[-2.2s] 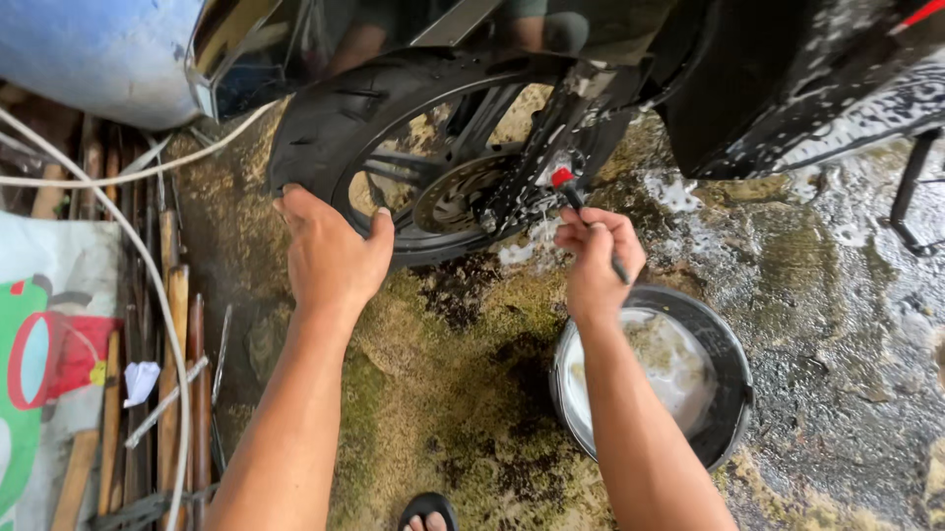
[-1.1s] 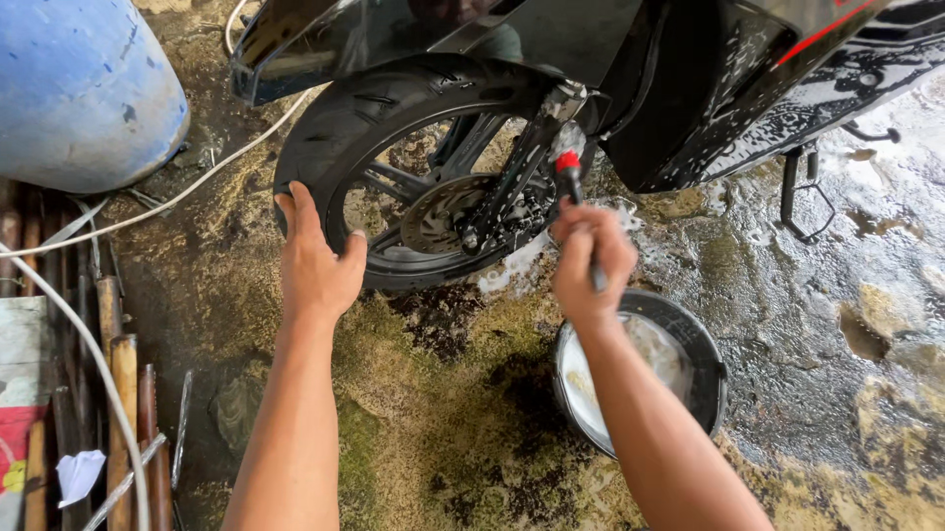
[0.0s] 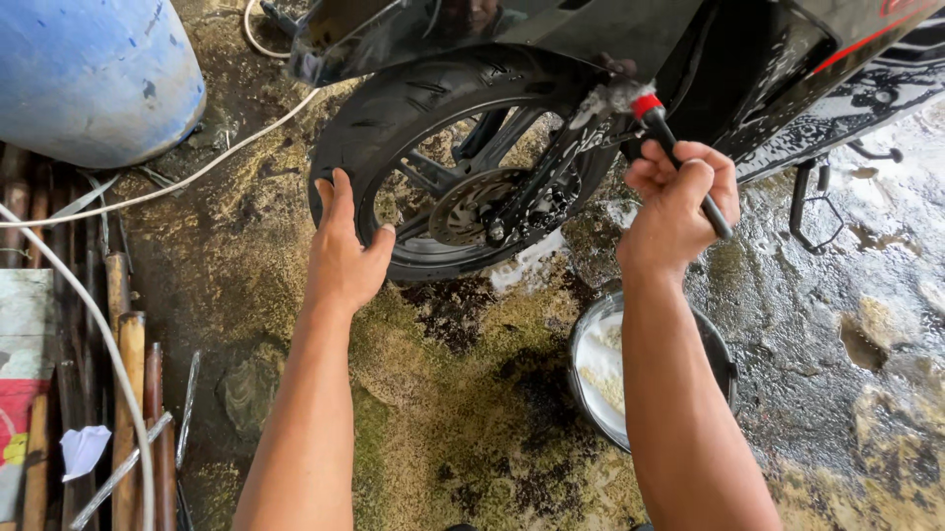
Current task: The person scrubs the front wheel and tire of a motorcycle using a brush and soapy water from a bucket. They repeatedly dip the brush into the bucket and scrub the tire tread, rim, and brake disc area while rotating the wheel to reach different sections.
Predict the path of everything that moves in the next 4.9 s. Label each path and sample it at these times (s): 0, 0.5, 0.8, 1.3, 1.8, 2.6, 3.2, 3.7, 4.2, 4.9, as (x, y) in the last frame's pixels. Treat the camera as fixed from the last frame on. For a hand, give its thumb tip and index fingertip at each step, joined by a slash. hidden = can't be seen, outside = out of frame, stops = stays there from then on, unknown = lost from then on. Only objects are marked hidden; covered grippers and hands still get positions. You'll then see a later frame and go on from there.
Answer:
black detailing brush with red collar: (673, 152) (673, 148) (698, 130) (657, 162) (600, 216) (579, 243) (562, 242) (556, 267) (557, 272) (544, 258)
right hand: (690, 161)/(680, 151) (683, 153)/(670, 143) (715, 143)/(700, 130) (676, 174)/(653, 155) (614, 229)/(595, 211) (588, 245)/(576, 230) (564, 245)/(543, 236) (565, 270)/(558, 261) stops

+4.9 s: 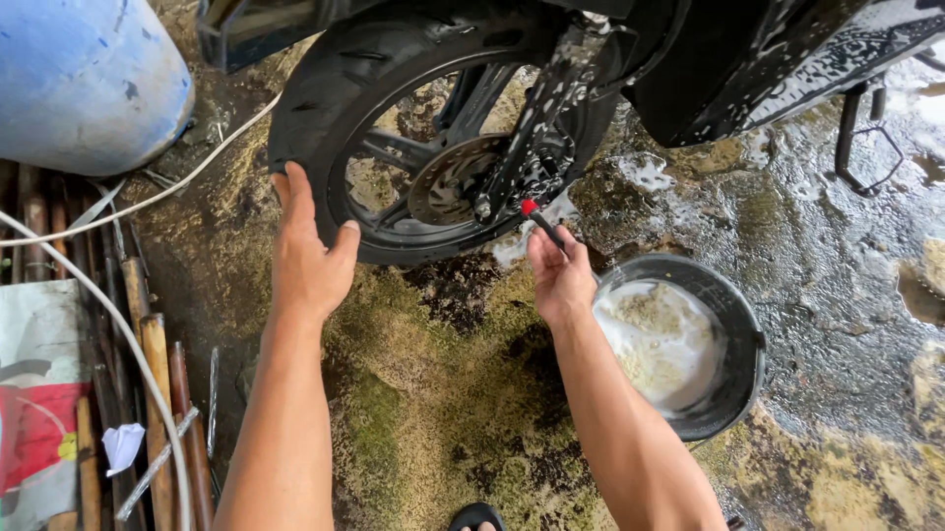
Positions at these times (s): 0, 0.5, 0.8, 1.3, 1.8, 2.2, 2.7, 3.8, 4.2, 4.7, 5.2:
black detailing brush with red collar: (546, 229) (613, 223) (621, 224) (583, 162) (599, 182) (584, 167) (595, 189) (593, 200) (545, 233) (618, 160) (633, 125)
left hand: (346, 223)/(293, 166) (341, 222)/(283, 168) (339, 205)/(271, 154) (331, 198)/(267, 152) (328, 202)/(271, 151) (322, 206)/(269, 155) (323, 199)/(269, 153) (327, 196)/(274, 151) (321, 180)/(254, 141) (335, 191)/(259, 149) (354, 219)/(273, 167)
right hand: (568, 240)/(558, 230) (629, 227)/(621, 216) (643, 231)/(632, 219) (603, 160)/(585, 152) (634, 182)/(618, 176) (613, 170)/(595, 163) (619, 193)/(607, 187) (609, 208)/(599, 196) (545, 245)/(532, 231) (634, 178)/(617, 157) (651, 138)/(636, 115)

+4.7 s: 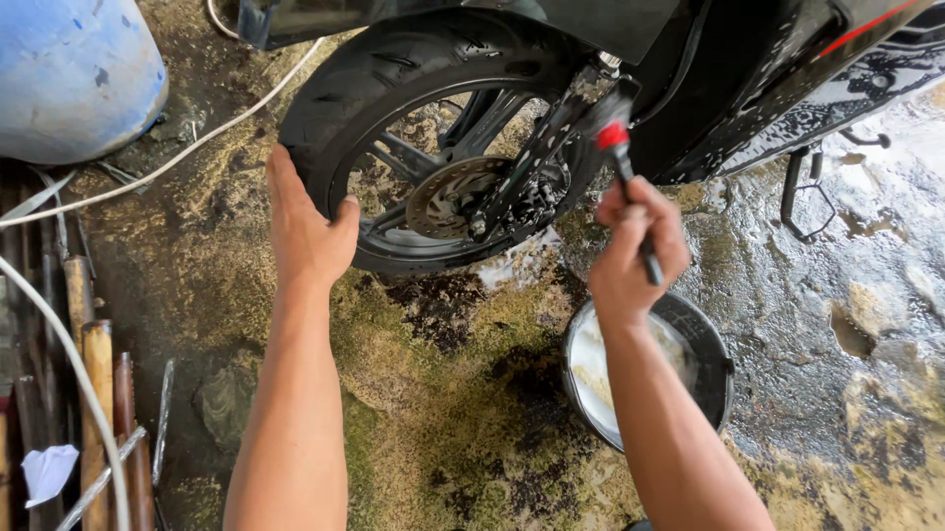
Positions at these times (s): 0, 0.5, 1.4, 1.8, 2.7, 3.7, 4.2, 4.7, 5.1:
black detailing brush with red collar: (629, 189) (645, 159) (699, 126) (733, 75) (636, 151) (573, 231) (542, 261) (567, 272) (646, 375)
black motorcycle front wheel: (446, 145) (451, 156) (448, 155) (450, 153) (443, 154) (441, 151) (439, 153) (444, 157) (438, 170)
left hand: (347, 197)/(274, 148) (367, 225)/(288, 167) (351, 215)/(281, 161) (353, 209)/(278, 155) (350, 210)/(278, 160) (356, 215)/(287, 164) (358, 214)/(292, 164) (377, 219)/(298, 168) (380, 222)/(314, 184)
right hand: (641, 206)/(628, 187) (661, 172)/(648, 151) (711, 134)/(706, 109) (759, 92)/(745, 65) (652, 155)/(631, 138) (569, 240)/(553, 236) (539, 273)/(530, 269) (571, 274)/(556, 270) (651, 376)/(643, 374)

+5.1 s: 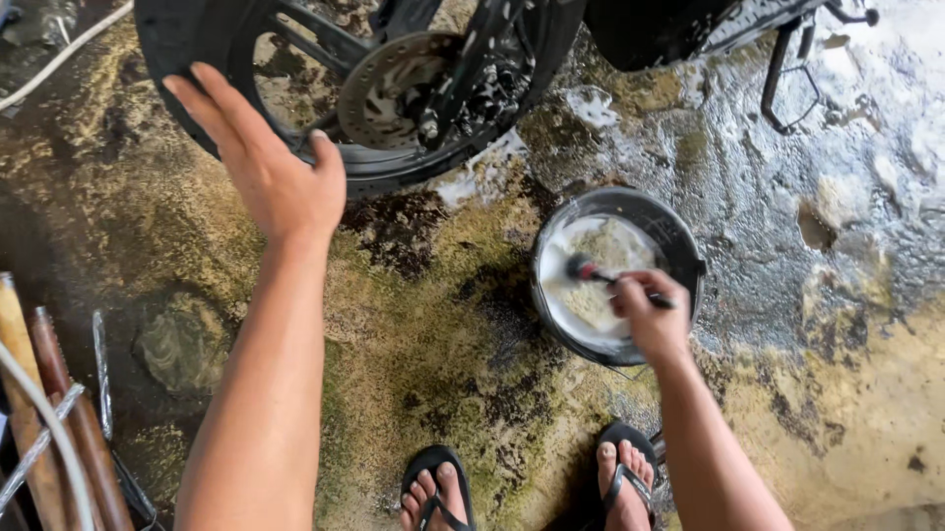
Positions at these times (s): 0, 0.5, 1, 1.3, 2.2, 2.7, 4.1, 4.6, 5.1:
black detailing brush with red collar: (617, 283) (607, 273) (527, 148) (514, 137) (520, 152) (569, 119) (548, 118) (530, 183) (560, 157)
black motorcycle front wheel: (369, 52) (371, 52) (372, 43) (373, 39) (380, 36) (380, 35) (384, 24) (382, 24) (382, 36)
left hand: (306, 127)/(201, 73) (287, 129)/(156, 77) (287, 120)/(173, 66) (283, 120)/(173, 65) (278, 126)/(178, 64) (276, 128)/(173, 64) (265, 125)/(165, 72) (259, 123)/(162, 69) (266, 124)/(159, 67)
right hand: (622, 284)/(615, 282) (610, 266)/(604, 263) (536, 153)/(524, 140) (510, 145)/(502, 140) (520, 163)/(503, 162) (575, 115)/(559, 109) (563, 114)/(550, 108) (543, 181)/(534, 172) (572, 153)/(562, 143)

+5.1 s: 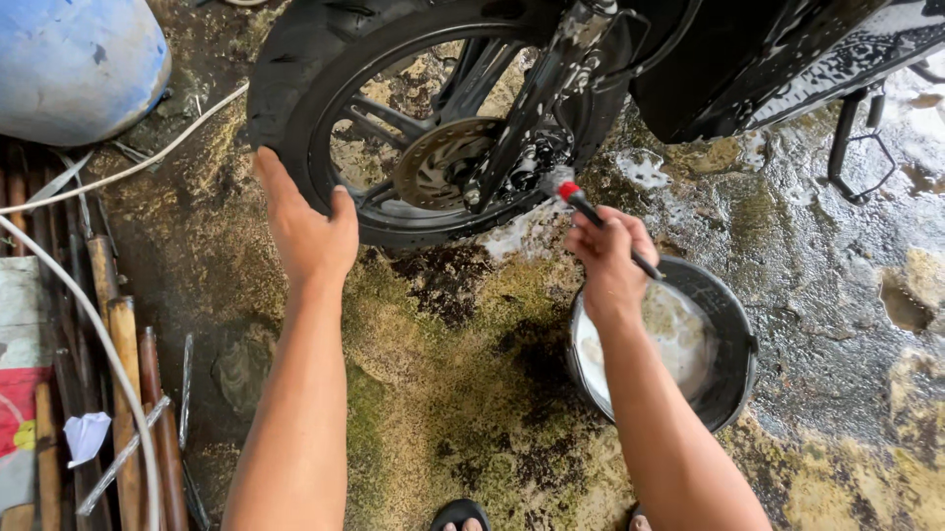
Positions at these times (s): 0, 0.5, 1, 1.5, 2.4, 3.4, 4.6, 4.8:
black detailing brush with red collar: (600, 223) (684, 338) (686, 362) (609, 377) (463, 352) (523, 358) (517, 371) (516, 367)
black plastic bucket: (661, 347) (661, 347) (667, 338) (639, 347) (476, 344) (518, 361) (536, 393) (536, 393)
black motorcycle front wheel: (439, 115) (431, 127) (431, 127) (431, 127) (431, 127) (431, 127) (422, 129) (417, 130)
left hand: (336, 191)/(258, 148) (366, 205)/(302, 182) (599, 373)/(574, 303) (559, 362)/(549, 337) (373, 308)/(358, 299) (454, 374)/(454, 359) (289, 171)/(300, 156) (284, 182)/(290, 166)
right hand: (611, 219)/(602, 209) (686, 336)/(683, 334) (684, 363)/(682, 356) (607, 381)/(600, 375) (458, 352)/(463, 352) (521, 363)/(521, 356) (512, 363)/(511, 366) (514, 358)/(511, 362)

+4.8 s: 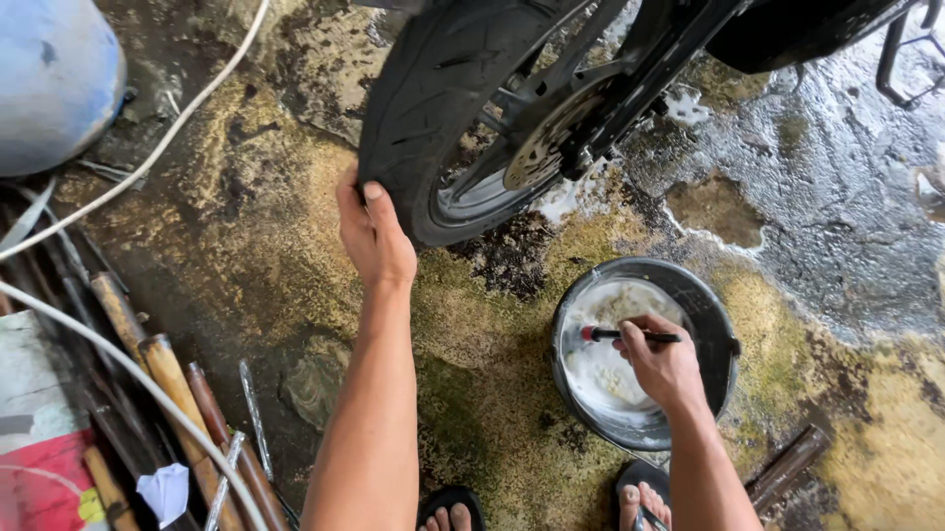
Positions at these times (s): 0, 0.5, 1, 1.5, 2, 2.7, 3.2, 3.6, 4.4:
black detailing brush with red collar: (623, 335) (631, 332) (659, 255) (534, 251) (503, 278) (490, 271) (485, 219) (503, 206) (497, 205)
black motorcycle front wheel: (517, 100) (545, 110) (553, 91) stops
left hand: (371, 183)/(363, 163) (401, 210)/(390, 195) (394, 178)/(366, 132) (351, 215)/(337, 169) (334, 211)/(338, 183) (346, 214)/(376, 175) (292, 172)/(352, 129) (257, 176)/(349, 139) (255, 173)/(352, 160)
right hand: (621, 327)/(614, 331) (635, 324)/(627, 326) (679, 261)/(661, 234) (557, 261)/(541, 245) (515, 279)/(502, 270) (499, 272)/(490, 261) (497, 231)/(480, 214) (519, 214)/(500, 195) (512, 216)/(494, 195)

